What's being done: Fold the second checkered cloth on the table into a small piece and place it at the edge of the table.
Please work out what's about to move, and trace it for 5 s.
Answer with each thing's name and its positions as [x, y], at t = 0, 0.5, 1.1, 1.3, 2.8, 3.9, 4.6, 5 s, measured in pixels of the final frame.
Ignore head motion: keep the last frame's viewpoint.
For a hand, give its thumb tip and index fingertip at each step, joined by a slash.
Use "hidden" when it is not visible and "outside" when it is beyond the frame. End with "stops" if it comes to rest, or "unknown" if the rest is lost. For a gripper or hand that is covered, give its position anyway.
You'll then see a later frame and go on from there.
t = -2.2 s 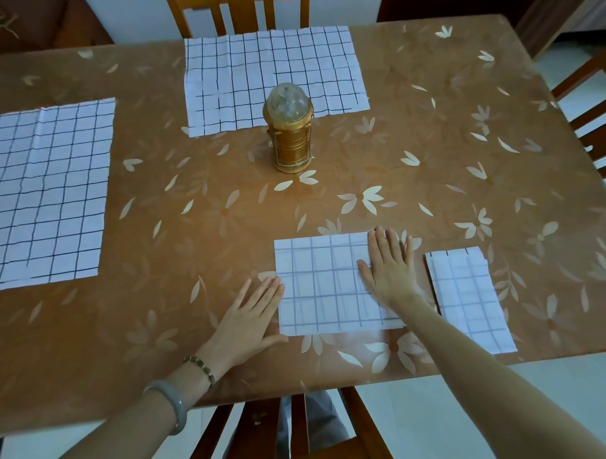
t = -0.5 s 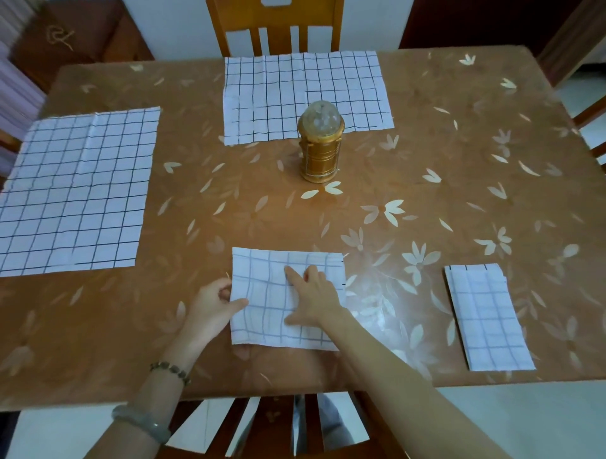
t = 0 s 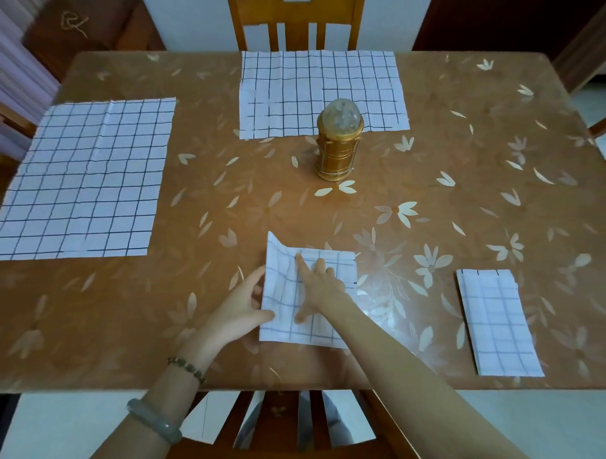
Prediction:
white checkered cloth: [308, 294] [328, 293] [335, 298] [336, 300] [335, 300] [348, 301] [463, 302] [589, 330]
left hand: [275, 311]/[277, 262] [345, 312]/[335, 267] [353, 294]/[347, 272] [319, 284]/[316, 252] [314, 343]/[313, 301] [345, 285]/[349, 275] [432, 316]/[438, 291] [540, 339]/[547, 327]
right hand: [297, 319]/[298, 251] [360, 265]/[353, 278] [356, 280]/[364, 290] [360, 282]/[362, 286] [346, 283]/[351, 261] [348, 297]/[371, 273] [476, 312]/[474, 305] [594, 339]/[587, 335]

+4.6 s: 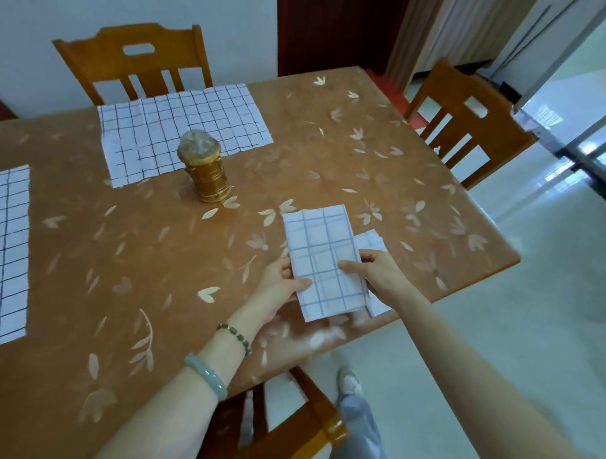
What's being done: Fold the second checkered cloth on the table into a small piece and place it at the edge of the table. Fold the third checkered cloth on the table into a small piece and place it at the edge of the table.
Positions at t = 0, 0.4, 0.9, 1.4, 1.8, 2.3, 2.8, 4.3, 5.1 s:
white checkered cloth: [324, 261] [415, 253] [425, 253] [416, 255] [406, 259] stops
left hand: [309, 282]/[308, 260] [398, 271]/[398, 260] [405, 266]/[392, 258] [397, 282]/[374, 262] [394, 288]/[371, 269] [404, 279]/[380, 268] [259, 331]/[166, 257] unknown
right hand: [339, 266]/[339, 262] [429, 257]/[427, 256] [439, 254]/[450, 252] [428, 256]/[448, 251] [420, 254]/[424, 247] [402, 262]/[394, 243] [285, 321]/[245, 248] unknown

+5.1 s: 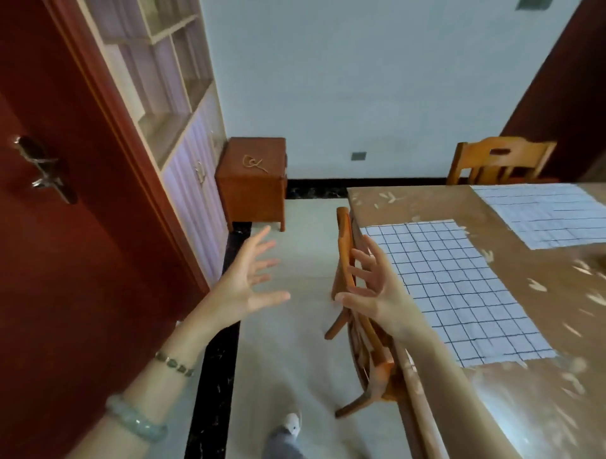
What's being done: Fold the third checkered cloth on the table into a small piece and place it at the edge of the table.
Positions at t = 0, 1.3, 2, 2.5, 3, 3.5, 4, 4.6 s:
white checkered cloth: [445, 284] [445, 284] [445, 284] [424, 293] [431, 290] [457, 259] [438, 269] [431, 276]
left hand: [295, 296]/[272, 226] [389, 192]/[419, 176] [443, 223]/[444, 213] [457, 231]/[454, 217] [458, 219]/[455, 221] [462, 191]/[463, 191] [409, 209]/[405, 212] [438, 260]/[452, 261]
right hand: [334, 298]/[359, 235] [404, 207]/[454, 203] [505, 306]/[539, 311] [537, 347]/[558, 350] [546, 344]/[545, 345] [575, 327]/[577, 330] [470, 342]/[466, 335] [452, 286]/[458, 285]

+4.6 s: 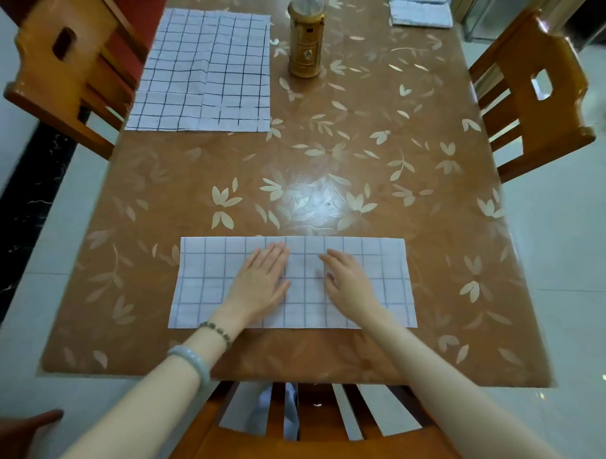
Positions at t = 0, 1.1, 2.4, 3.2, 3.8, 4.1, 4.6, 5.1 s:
white checkered cloth: [294, 282] [299, 280] [295, 278] [353, 279] stops
left hand: [288, 277]/[283, 247] [216, 255]/[195, 234] [232, 255]/[231, 231] [402, 275]/[391, 253] [328, 270]/[308, 239] [328, 274]/[306, 243] stops
right hand: [331, 275]/[323, 260] [384, 255]/[395, 235] [294, 305]/[293, 244] [402, 257]/[395, 267] [405, 264]/[403, 261] [405, 265]/[406, 259] [359, 258]/[355, 243] [383, 258]/[389, 239]

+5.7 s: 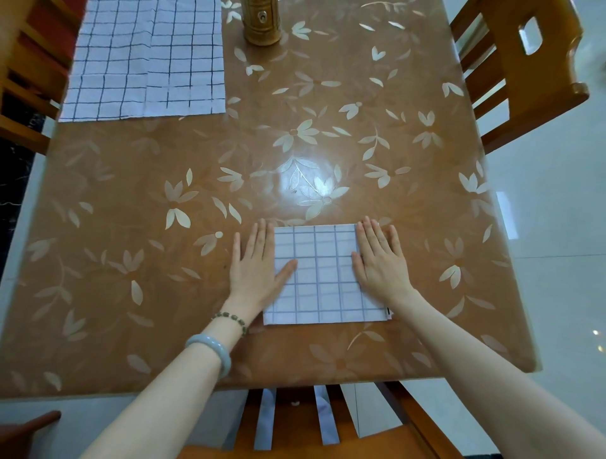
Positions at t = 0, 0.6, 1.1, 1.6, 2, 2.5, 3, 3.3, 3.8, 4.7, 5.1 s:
white checkered cloth: [323, 274] [323, 274] [323, 274] [324, 273] [324, 273] [324, 274] [271, 279] [271, 280] [273, 278] [305, 277] [306, 279]
left hand: [295, 257]/[267, 222] [270, 312]/[263, 261] [273, 316]/[264, 261] [275, 310]/[268, 252] [281, 268]/[253, 249] [275, 271]/[267, 283] [220, 272]/[214, 282] [222, 273]/[214, 282] [226, 270]/[219, 277] [330, 268]/[321, 258] [293, 262]/[294, 240]
right hand: [357, 251]/[363, 225] [355, 252]/[362, 227] [324, 299]/[316, 244] [334, 308]/[324, 231] [335, 307]/[326, 229] [332, 308]/[325, 230] [277, 311]/[275, 235] [278, 290]/[273, 257] [273, 290]/[279, 254] [325, 252]/[326, 262] [334, 263]/[332, 261]

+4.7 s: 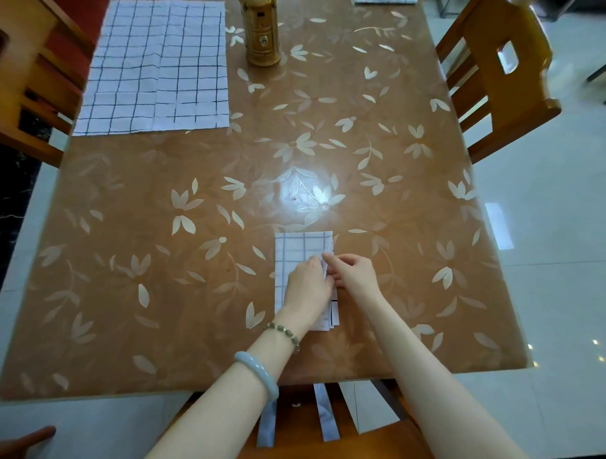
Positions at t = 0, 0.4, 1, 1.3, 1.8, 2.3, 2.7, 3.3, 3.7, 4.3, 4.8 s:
white checkered cloth: [305, 279] [306, 280] [306, 281] [306, 281] [306, 281] [307, 280] [307, 298] [376, 403] [538, 445] outside outside
left hand: [328, 269]/[320, 261] [294, 264]/[294, 244] [296, 272]/[291, 245] [296, 282]/[286, 246] [289, 335]/[284, 297] [299, 270]/[276, 261] [305, 287]/[308, 281] [320, 440]/[330, 400] [467, 415]/[462, 393] outside outside
right hand: [324, 254]/[325, 265] [333, 266]/[330, 264] [313, 262]/[308, 244] [318, 263]/[322, 246] [317, 267]/[324, 243] [318, 287]/[325, 276] [326, 258]/[344, 227] [432, 390]/[431, 375] outside outside outside

